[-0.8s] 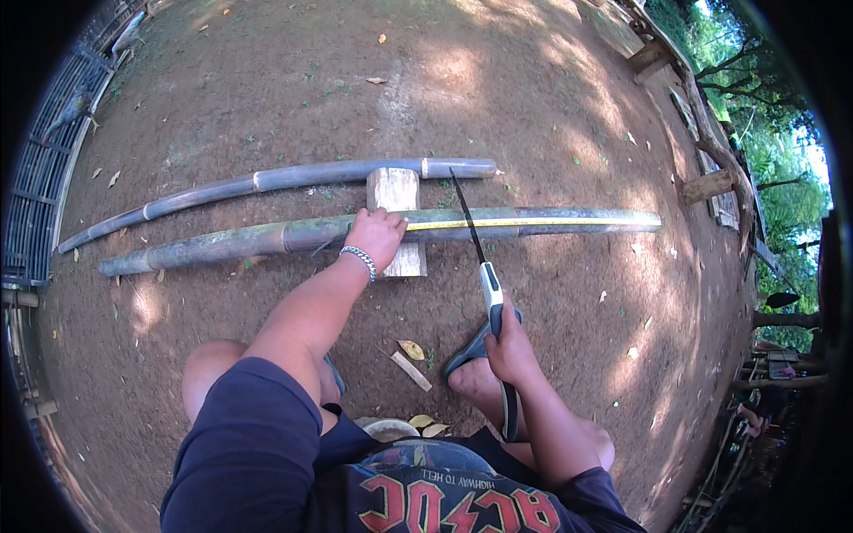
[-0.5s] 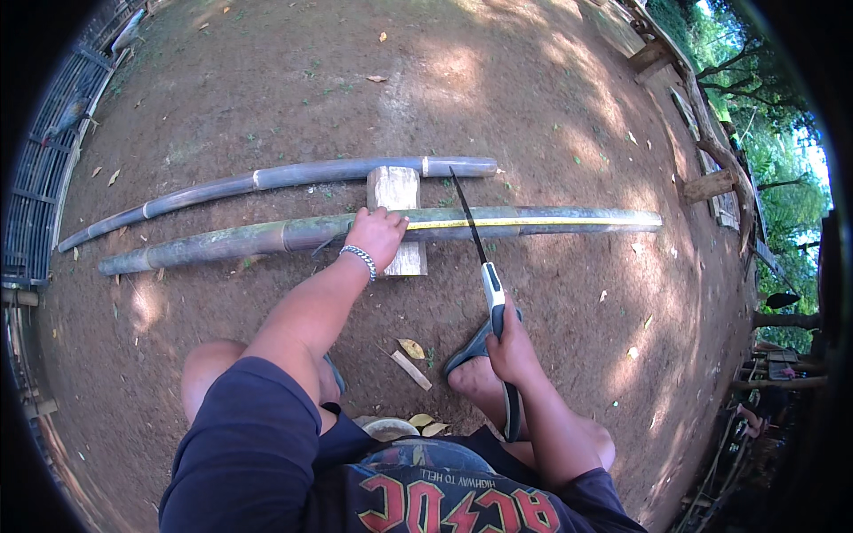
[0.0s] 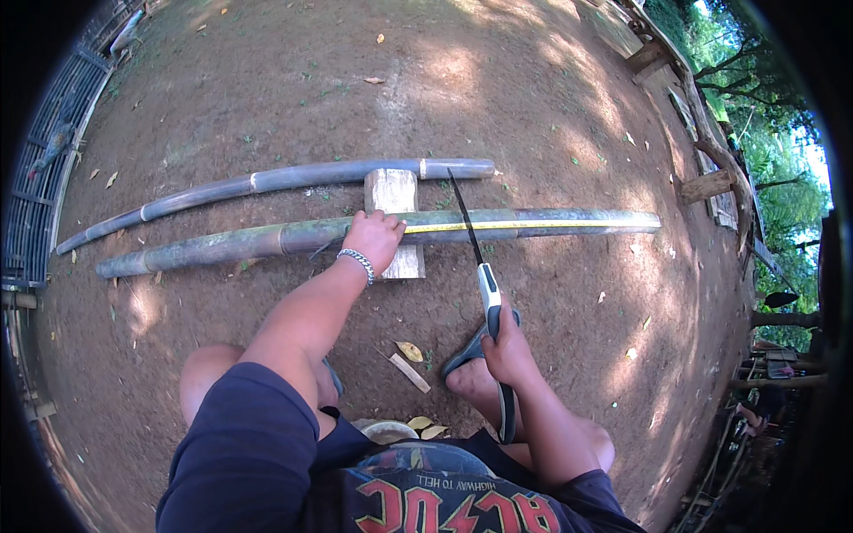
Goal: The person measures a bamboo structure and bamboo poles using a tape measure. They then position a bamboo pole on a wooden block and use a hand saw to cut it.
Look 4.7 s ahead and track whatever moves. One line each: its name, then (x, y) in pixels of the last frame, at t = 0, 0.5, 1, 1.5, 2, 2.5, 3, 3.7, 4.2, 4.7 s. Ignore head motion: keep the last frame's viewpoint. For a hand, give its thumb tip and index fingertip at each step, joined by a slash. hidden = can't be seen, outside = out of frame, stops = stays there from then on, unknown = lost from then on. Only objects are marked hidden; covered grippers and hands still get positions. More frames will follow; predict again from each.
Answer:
folding hand saw with white and grey handle: (488, 284) (487, 284) (486, 280) (488, 285) (486, 280) (485, 280) (532, 263) (584, 282) (578, 297) (551, 287)
green tape measure with yellow blade: (393, 229) (392, 229) (393, 230) (392, 230) (392, 229) (391, 229) (391, 230) (446, 275) (430, 325) (402, 358)
left hand: (389, 238)/(399, 224) (387, 240)/(400, 225) (387, 238)/(399, 223) (388, 240)/(400, 225) (387, 238)/(399, 224) (388, 238)/(400, 224) (384, 240)/(401, 221) (434, 283)/(438, 264) (422, 329)/(419, 310) (397, 364)/(399, 349)
right hand: (491, 340)/(505, 293) (489, 339)/(503, 293) (489, 337)/(503, 292) (491, 339)/(503, 293) (489, 337)/(501, 291) (487, 334)/(500, 288) (516, 320)/(539, 282) (549, 334)/(581, 295) (544, 355)/(573, 315) (525, 350)/(541, 307)

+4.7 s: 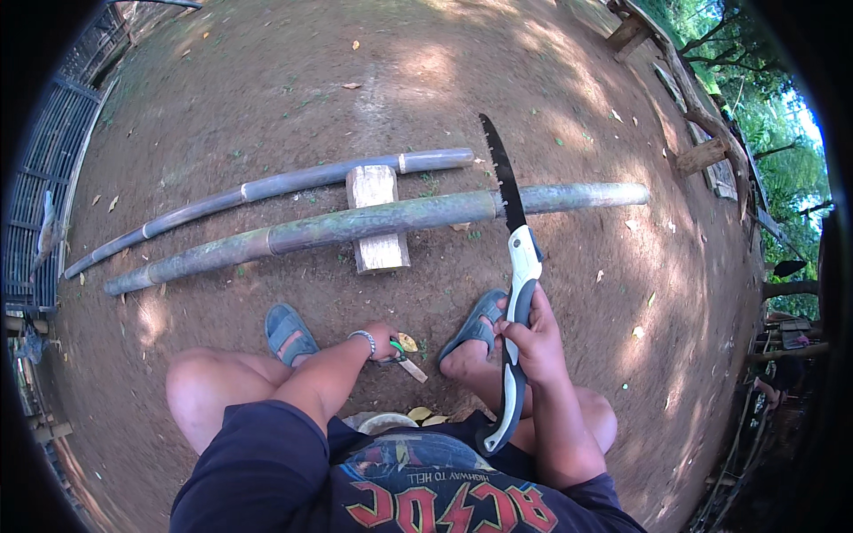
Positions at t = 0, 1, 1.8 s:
folding hand saw with white and grey handle: (524, 257) (420, 267) (365, 301)
green tape measure with yellow blade: (395, 348) (363, 357) (363, 357)
left hand: (393, 355)/(394, 341) (375, 303)/(363, 290) (343, 373)/(326, 332)
right hand: (502, 323)/(517, 279) (453, 316)/(447, 276) (366, 317)/(380, 300)

